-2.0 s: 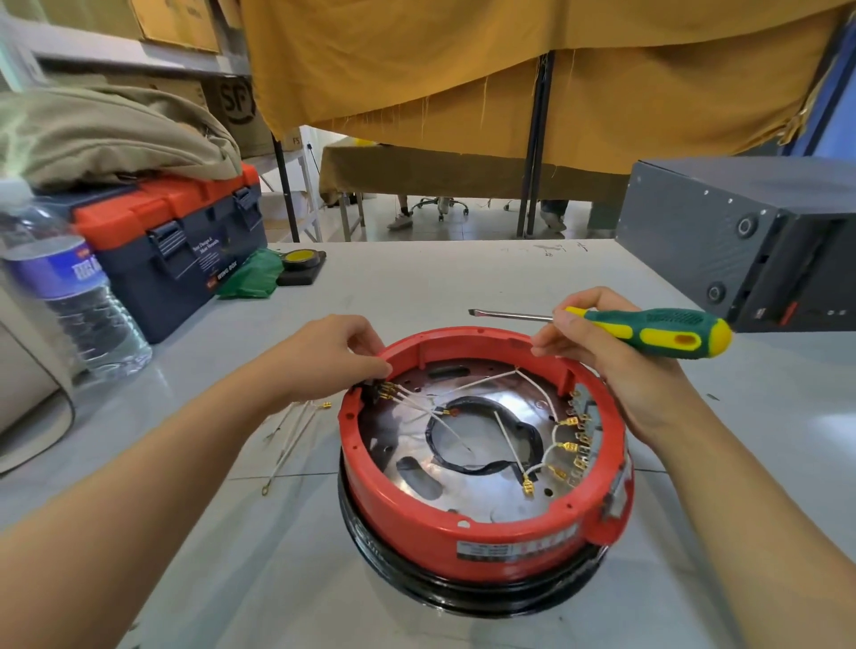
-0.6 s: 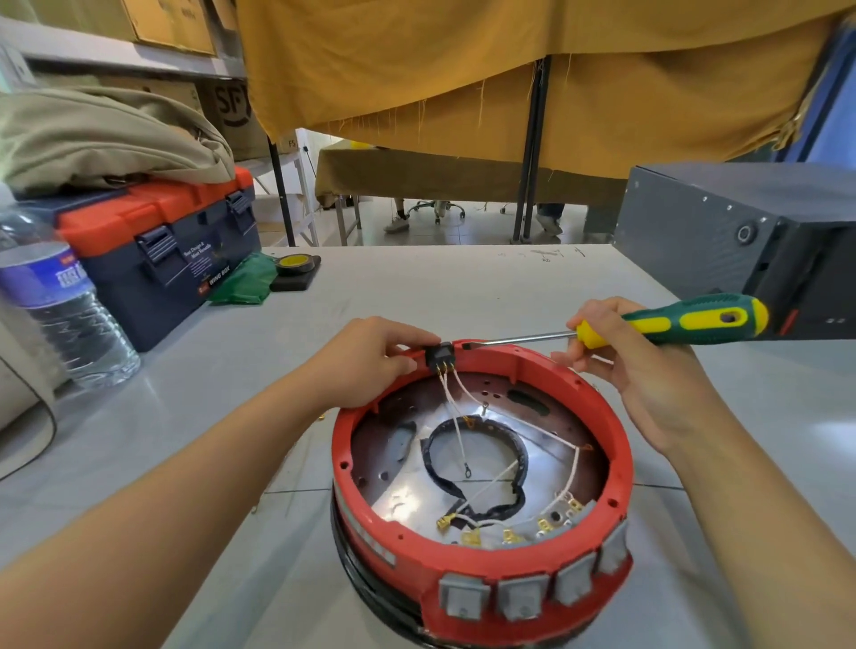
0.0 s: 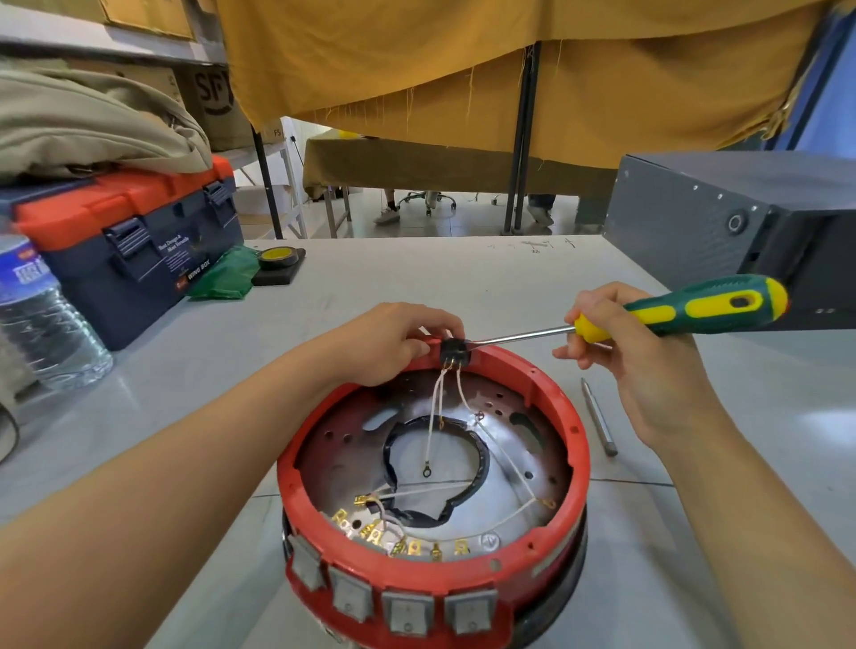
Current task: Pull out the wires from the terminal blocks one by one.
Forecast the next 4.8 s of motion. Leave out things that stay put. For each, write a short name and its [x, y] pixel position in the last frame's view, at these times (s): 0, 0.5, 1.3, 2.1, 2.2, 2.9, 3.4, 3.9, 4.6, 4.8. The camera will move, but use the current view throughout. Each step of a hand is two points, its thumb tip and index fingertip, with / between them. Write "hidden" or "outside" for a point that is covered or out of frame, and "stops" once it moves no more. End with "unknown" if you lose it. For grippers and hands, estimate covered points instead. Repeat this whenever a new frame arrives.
green and yellow screwdriver: [639, 317] [652, 318] [660, 320] [666, 309] [605, 332] [660, 321] [663, 323] [652, 335] [607, 324] [659, 310]
round red and black cooker base: [433, 482] [414, 486] stops
left hand: [420, 341]/[460, 335] [437, 339]/[483, 339] [447, 354]/[490, 340] [453, 350]/[494, 341] [454, 350]/[495, 341] [457, 352]/[494, 340] stops
right hand: [573, 295]/[574, 323] [589, 297]/[581, 330] [577, 305]/[582, 336] [587, 312]/[596, 336] [552, 325]/[564, 354] [583, 312]/[590, 338] [578, 313]/[591, 343] [555, 324]/[575, 354] [540, 332]/[556, 355] [587, 314]/[590, 338]

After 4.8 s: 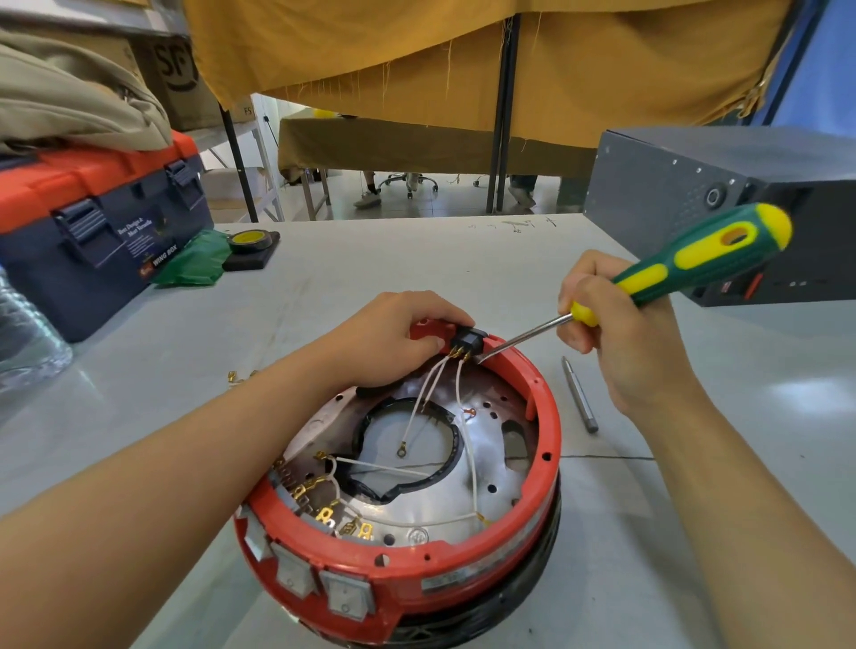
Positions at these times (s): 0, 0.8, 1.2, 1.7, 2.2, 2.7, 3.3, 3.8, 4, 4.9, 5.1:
green and yellow screwdriver: [639, 282] [668, 278] [672, 274] [658, 277] [666, 274] [678, 272] [670, 273] [670, 273] [658, 281] [665, 269] [670, 268]
round red and black cooker base: [399, 474] [408, 465] [416, 464] [414, 463] [415, 462] [412, 463] stops
left hand: [439, 337]/[475, 321] [438, 347]/[458, 297] [441, 343]/[490, 295] [457, 342]/[500, 300] [466, 341]/[500, 303] [459, 346]/[500, 302] [447, 342]/[483, 296] stops
right hand: [566, 289]/[570, 314] [593, 274]/[592, 311] [586, 270]/[598, 308] [572, 277]/[590, 314] [576, 273]/[590, 313] [591, 271]/[600, 311] [585, 277]/[593, 308] [587, 269]/[598, 303] [579, 277]/[590, 312] [584, 275]/[601, 306] [586, 281]/[593, 303]

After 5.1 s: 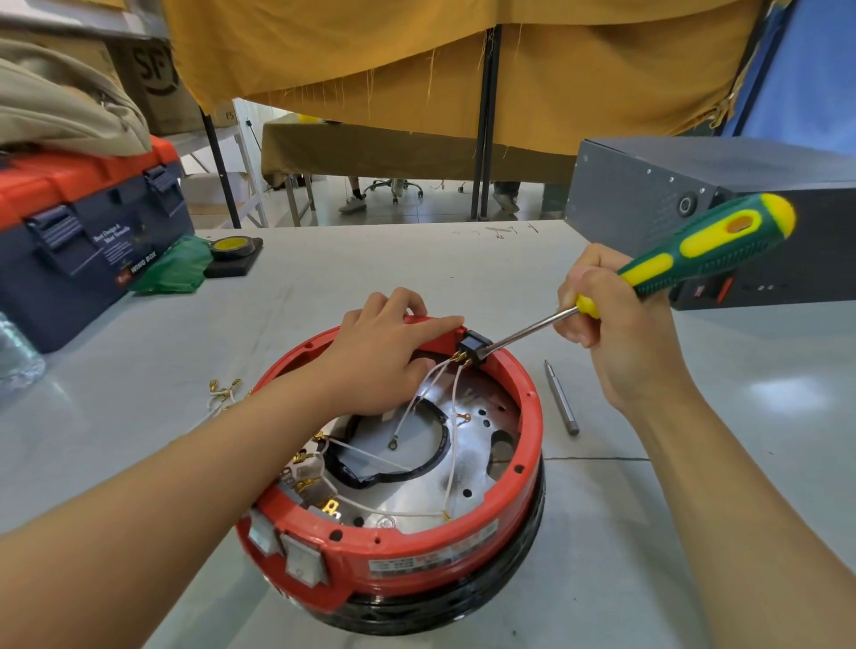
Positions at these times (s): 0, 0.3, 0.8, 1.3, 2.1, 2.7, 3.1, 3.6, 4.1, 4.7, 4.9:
green and yellow screwdriver: [642, 274] [601, 287] [644, 281] [627, 290] [628, 289] [625, 291] [594, 296] [627, 284] [642, 287] [648, 279] [652, 278]
right hand: [564, 287]/[571, 309] [540, 301]/[555, 322] [569, 277]/[575, 314] [555, 283]/[562, 324] [558, 284]/[566, 321] [550, 280]/[561, 323] [534, 292]/[548, 327] [559, 280]/[569, 318] [563, 285]/[571, 316] [574, 282]/[582, 308] [580, 283]/[583, 305]

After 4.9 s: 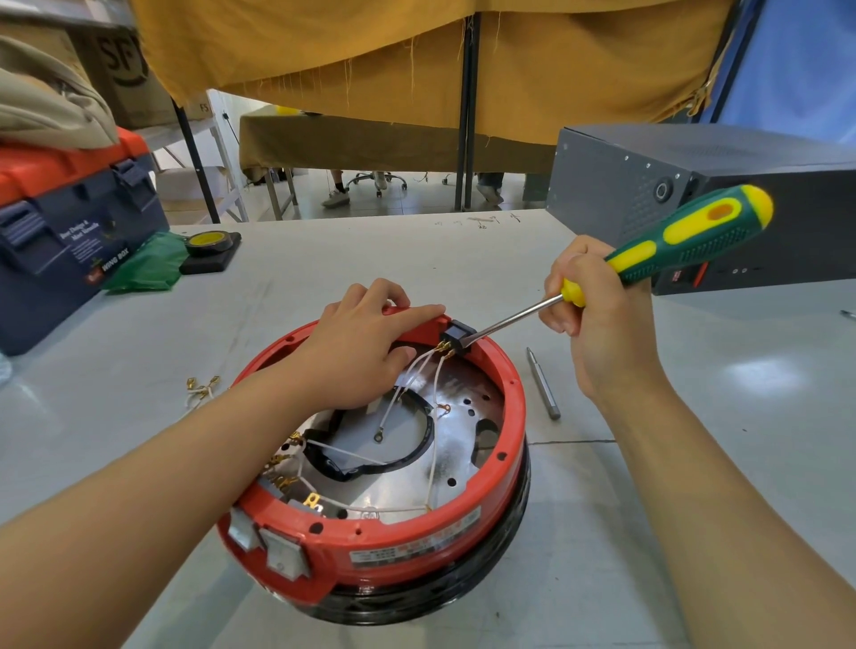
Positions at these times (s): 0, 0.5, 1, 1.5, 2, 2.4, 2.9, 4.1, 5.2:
green and yellow screwdriver: [626, 261] [590, 269] [606, 280] [520, 314] [518, 318] [534, 318] [529, 318] [543, 308] [521, 325]
long branched white wire with brass terminals: [424, 506] [424, 506] [424, 506] [423, 508] [410, 499] [420, 344] [438, 326] [468, 307] [168, 370]
left hand: [415, 336]/[445, 291] [414, 334]/[446, 291] [417, 326]/[415, 320] [418, 401]/[440, 399] [419, 392]/[439, 397] [409, 337]/[412, 287] [427, 360]/[377, 248] [438, 366]/[432, 356] [245, 341]/[241, 329]
right hand: [557, 268]/[560, 290] [531, 277]/[539, 301] [544, 253]/[540, 282] [460, 285]/[458, 299] [465, 288]/[460, 304] [481, 284]/[472, 306] [474, 286]/[467, 299] [472, 298]/[487, 289] [459, 314]/[461, 316]

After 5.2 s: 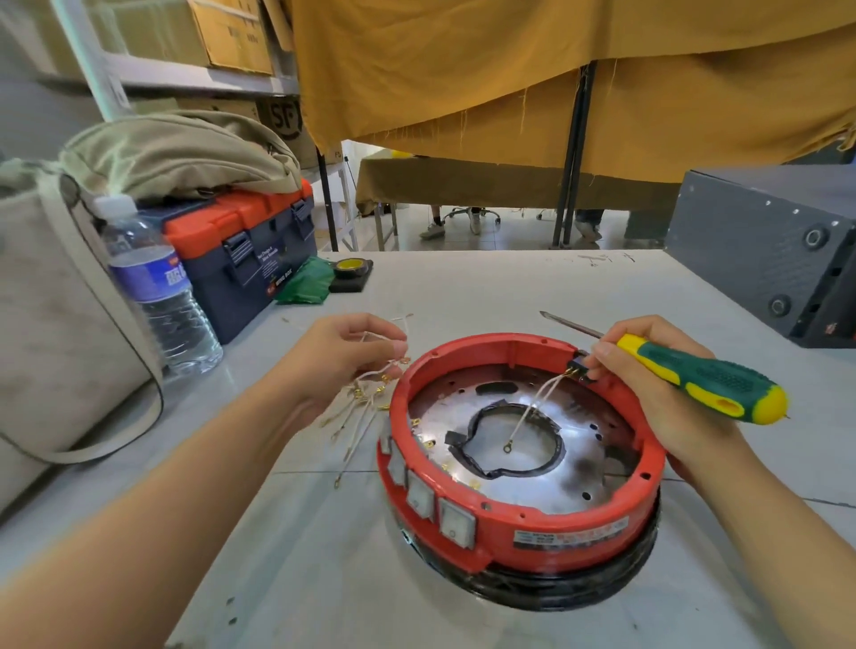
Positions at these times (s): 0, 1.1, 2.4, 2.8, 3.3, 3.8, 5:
green and yellow screwdriver: [661, 360] [658, 360] [753, 325] [724, 319] [689, 310] [700, 287] [735, 309]
round red and black cooker base: [519, 463] [518, 463] [498, 476] stops
long branched white wire with brass terminals: [379, 364] [361, 381] stops
left hand: [407, 351]/[407, 340] [404, 353]/[409, 349] [553, 389]/[556, 331] [545, 386]/[544, 347] [544, 389]/[535, 382] [546, 382]/[535, 390] [544, 383]/[534, 396]
right hand: [596, 345]/[601, 347] [585, 342]/[587, 346] [673, 300]/[679, 344] [648, 302]/[651, 344] [619, 297]/[646, 340] [631, 282]/[642, 322] [657, 295]/[660, 334]

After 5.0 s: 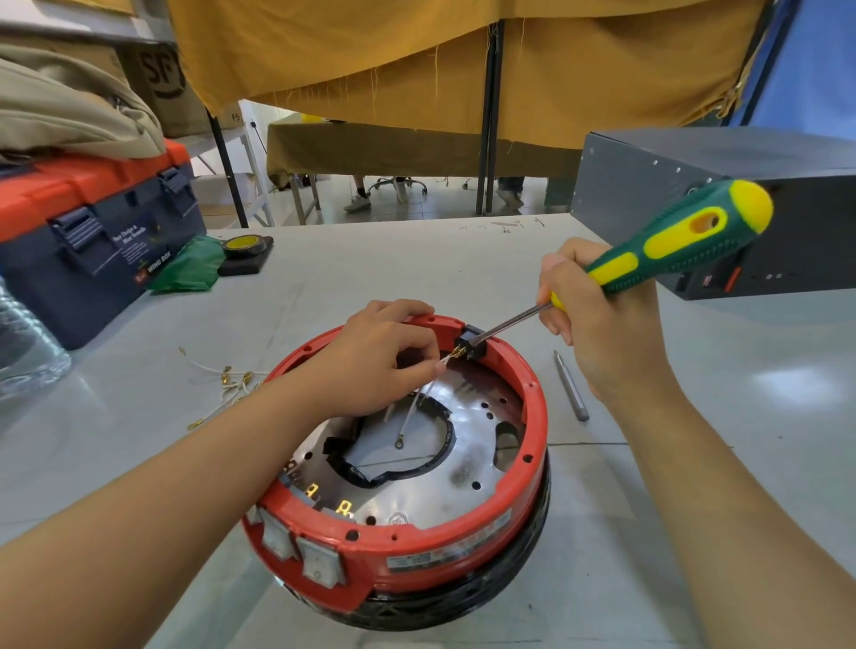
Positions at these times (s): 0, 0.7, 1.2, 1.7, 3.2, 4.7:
green and yellow screwdriver: [618, 268] [627, 267] [627, 270] [638, 272] [540, 320] [540, 270]
short white wire with ring terminal: [416, 397] [415, 400] [415, 400] [411, 401] [195, 414] [195, 414]
left hand: [445, 360]/[436, 375] [444, 360]/[437, 373] [442, 361]/[433, 374] [438, 360]/[431, 376] [276, 338]/[277, 337] [444, 365]/[438, 319]
right hand: [546, 257]/[550, 300] [555, 264]/[564, 297] [564, 270]/[567, 297] [577, 260]/[574, 288] [479, 296]/[477, 307] [478, 265]/[498, 297]

